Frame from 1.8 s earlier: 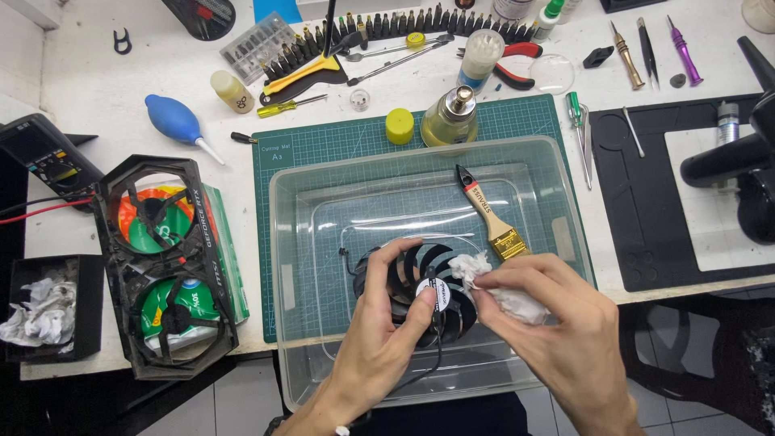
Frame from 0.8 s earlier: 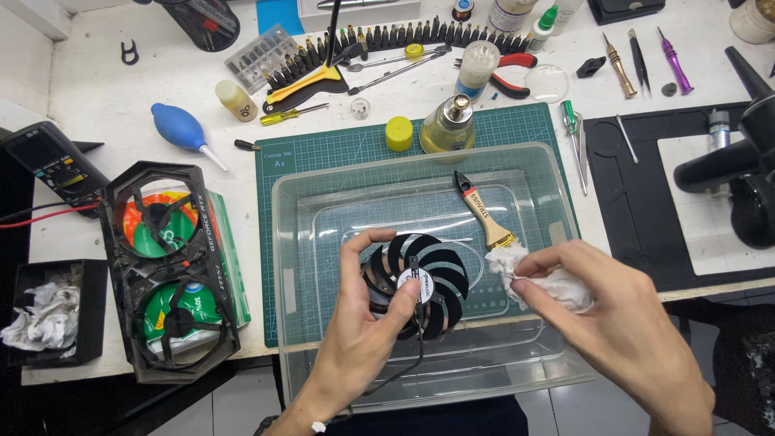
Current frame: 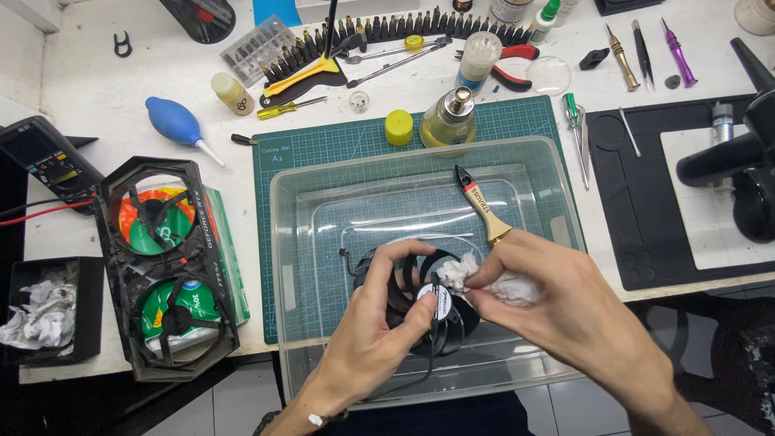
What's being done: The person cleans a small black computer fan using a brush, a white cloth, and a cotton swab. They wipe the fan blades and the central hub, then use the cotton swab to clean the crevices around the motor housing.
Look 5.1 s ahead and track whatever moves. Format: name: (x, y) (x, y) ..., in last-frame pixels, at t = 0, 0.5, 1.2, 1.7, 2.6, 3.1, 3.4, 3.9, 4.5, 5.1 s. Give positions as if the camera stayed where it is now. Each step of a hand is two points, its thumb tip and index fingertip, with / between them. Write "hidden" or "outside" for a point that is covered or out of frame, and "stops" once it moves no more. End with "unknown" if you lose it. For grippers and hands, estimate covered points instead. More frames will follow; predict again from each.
black computer fan: (432, 303) (432, 291) (429, 295) (419, 282) (384, 265) (409, 277) (410, 269) (421, 279) (408, 267) (434, 292)
crumpled white cloth: (484, 280) (479, 268) (497, 257) (492, 283) (481, 273) (472, 251) (475, 265) (477, 266) (545, 253) (467, 262)
left hand: (435, 296)/(433, 251) (438, 295)/(431, 241) (435, 290)/(427, 239) (415, 280)/(404, 235) (377, 271)/(356, 219) (413, 276)/(406, 220) (410, 266)/(401, 213) (423, 278)/(422, 229) (403, 266)/(395, 215) (434, 286)/(433, 233)
right hand: (470, 298)/(477, 294) (469, 284)/(478, 279) (476, 276)/(482, 268) (465, 289)/(475, 288) (476, 290)/(479, 285) (454, 261)/(446, 236) (458, 280)/(458, 256) (458, 280)/(446, 268) (526, 242)/(540, 234) (459, 282)/(448, 273)

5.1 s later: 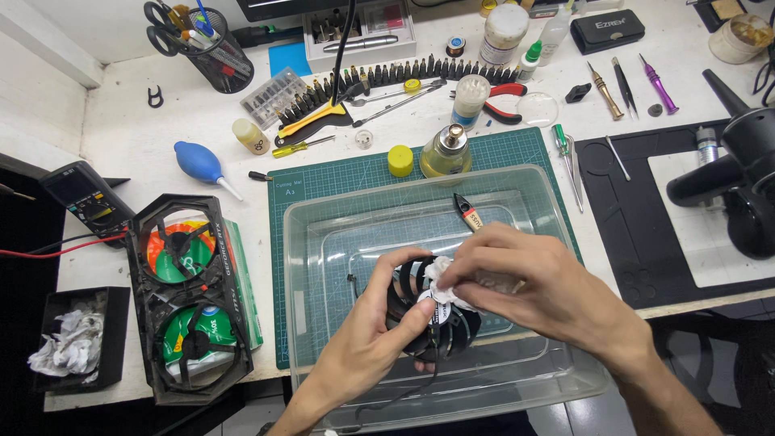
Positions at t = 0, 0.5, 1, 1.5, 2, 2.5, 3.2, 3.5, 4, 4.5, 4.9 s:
black computer fan: (432, 308) (406, 290) (419, 296) (412, 287) (420, 292) (401, 293) (420, 336) (426, 322) (430, 338) (433, 376) outside
crumpled white cloth: (460, 279) (523, 280) (526, 271) (506, 271) (494, 282) (490, 354) (423, 300) (393, 384) (413, 391) (401, 392) (443, 415)
left hand: (431, 301)/(431, 254) (402, 288)/(396, 240) (413, 298)/(409, 241) (395, 295)/(395, 231) (401, 302)/(399, 239) (334, 287)/(377, 226) (382, 302)/(427, 246) (384, 307)/(428, 252) (383, 331)/(431, 270) (396, 362)/(435, 278) outside/(461, 320)
right hand: (454, 297)/(443, 289) (513, 283)/(504, 249) (513, 248)/(514, 257) (477, 269)/(460, 252) (445, 282)/(446, 269) (432, 376)/(431, 314) (424, 320)/(412, 285) (423, 394)/(394, 377) (441, 402)/(417, 386) (428, 395)/(414, 388) (467, 416)/(464, 417)

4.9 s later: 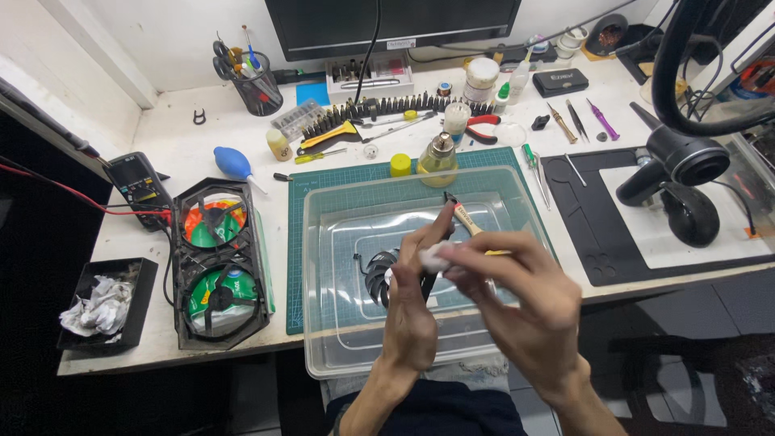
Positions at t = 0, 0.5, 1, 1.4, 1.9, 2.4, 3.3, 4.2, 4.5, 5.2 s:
black computer fan: (429, 276) (431, 272) (439, 301) (418, 289) (425, 259) (431, 244) (416, 245) (589, 175) (601, 218) (584, 212)
crumpled white cloth: (436, 258) (425, 309) (475, 255) (517, 267) (452, 287) (462, 302) (496, 266) (623, 197) (635, 238) (651, 252)
left hand: (391, 268)/(448, 208) (434, 283)/(448, 219) (411, 358)/(456, 257) (347, 300)/(438, 238) (405, 234)/(437, 208) (404, 227)/(440, 200) (366, 222)/(424, 194) (308, 261)/(335, 264) (274, 258)/(326, 284) (402, 309)/(391, 228)
right hand: (453, 266)/(450, 247) (437, 329)/(425, 311) (491, 268)/(482, 248) (525, 267)/(518, 247) (458, 306)/(456, 288) (470, 313)/(463, 296) (499, 253)/(487, 244) (618, 164)/(600, 160) (627, 213)/(625, 213) (657, 221)/(649, 214)

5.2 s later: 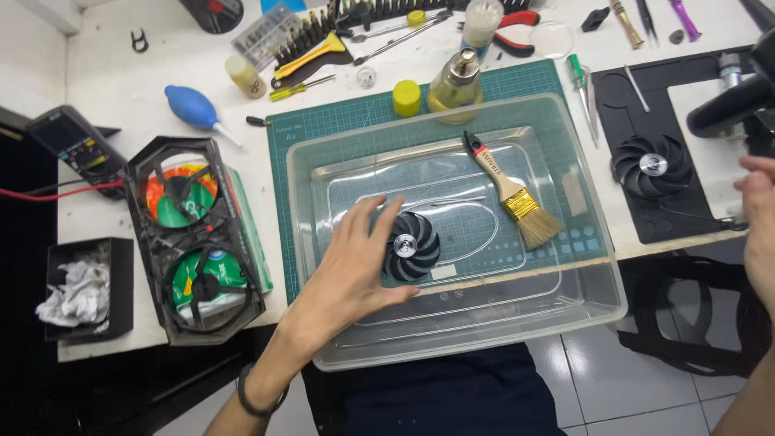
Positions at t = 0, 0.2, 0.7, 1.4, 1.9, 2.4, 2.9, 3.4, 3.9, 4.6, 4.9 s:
black computer fan: (406, 246) (406, 245) (400, 200) (431, 168) (370, 172) (311, 201) (349, 219) (343, 214) (349, 213) (351, 210) (352, 198)
crumpled white cloth: (739, 216) (707, 228) (522, 185) (389, 180) (541, 199) (444, 288) stops
white cotton swab: (453, 202) (453, 202) (453, 202) (453, 202) (453, 202) (453, 202) (467, 159) (495, 50) (494, 57) (496, 60) (492, 53)
left hand: (419, 295)/(402, 199) (413, 289)/(411, 199) (357, 177)/(440, 174) (386, 139)/(447, 181) (320, 139)/(415, 141) (254, 195)/(328, 161) (299, 210)/(358, 174) (296, 212)/(351, 170) (302, 207)/(360, 167) (304, 205)/(362, 166) (306, 197)/(359, 154)
right hand: (758, 175)/(742, 161) (722, 194)/(700, 181) (522, 209)/(521, 147) (415, 205)/(394, 174) (539, 212)/(529, 193) (455, 244)/(446, 225) (464, 162)/(467, 161) (492, 47)/(483, 37) (487, 57)/(486, 39) (484, 57)/(486, 45) (487, 46)/(487, 41)

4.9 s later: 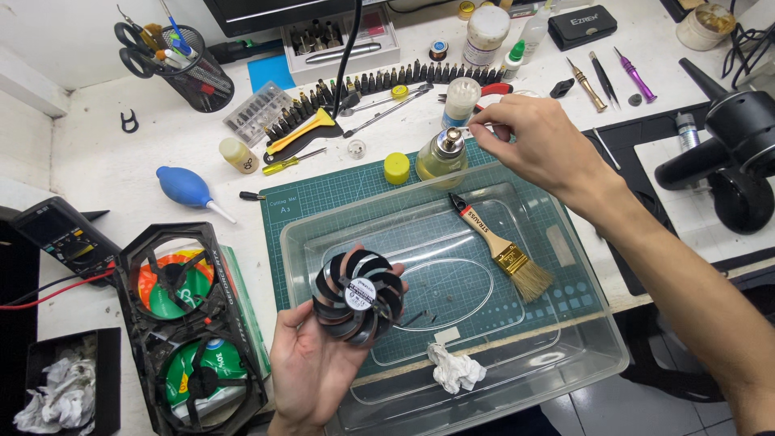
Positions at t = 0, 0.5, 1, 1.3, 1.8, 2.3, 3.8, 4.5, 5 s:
black computer fan: (358, 294) (377, 257) (411, 261) (418, 261) (430, 266) (434, 265) (424, 264) (416, 272) (412, 277)
white cotton swab: (472, 127) (496, 226) (432, 325) (434, 324) (452, 333) (460, 305) (444, 345) (451, 352) (479, 333)
left hand: (313, 299)/(362, 249) (320, 223)/(369, 217) (364, 223)/(419, 188) (374, 224)/(432, 191) (387, 217)/(451, 205) (397, 212)/(460, 209) (380, 231)/(436, 198) (363, 260)/(407, 213) (359, 268)/(402, 217)
right hand: (472, 132)/(470, 126) (510, 237)/(495, 216) (452, 315)/(457, 306) (456, 314)/(458, 303) (468, 325)/(469, 308) (471, 301)/(477, 292) (451, 328)/(460, 326) (450, 333)/(460, 328) (473, 320)/(482, 319)

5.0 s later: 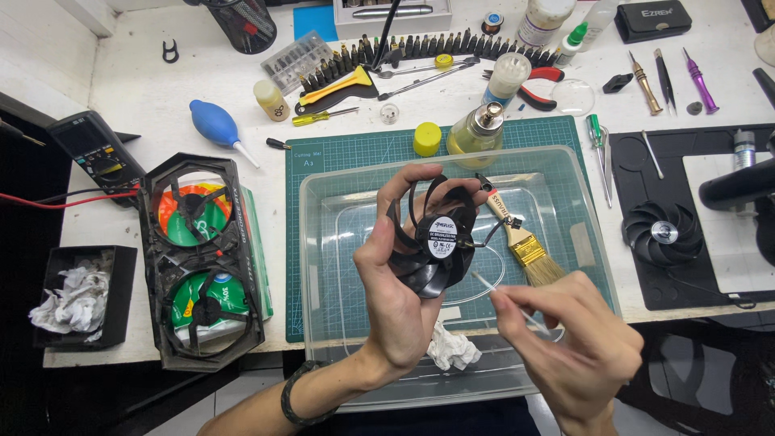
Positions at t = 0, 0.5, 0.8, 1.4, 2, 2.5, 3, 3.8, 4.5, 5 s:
black computer fan: (436, 237) (453, 238) (458, 261) (470, 285) (470, 288) (471, 289) (474, 285) (484, 295) (496, 285) (500, 282)
white cotton swab: (503, 297) (501, 305) (521, 299) (546, 288) (499, 321) (501, 332) (521, 323) (510, 357) (514, 353) (520, 349)
left hand: (384, 218)/(436, 176) (418, 191)/(493, 196) (442, 194)/(512, 238) (476, 268)/(521, 265) (477, 264)/(518, 270) (477, 267)/(523, 270) (476, 268)/(518, 262) (487, 282)/(530, 274) (492, 291)/(545, 247) (491, 294)/(543, 243)
right hand: (487, 297)/(497, 297) (499, 306)/(512, 307) (521, 301)/(534, 300) (538, 296)/(550, 289) (499, 325)/(507, 316) (501, 329)/(510, 323) (520, 319)/(532, 325) (506, 355)/(515, 350) (500, 345)/(513, 346) (508, 343)/(518, 344)

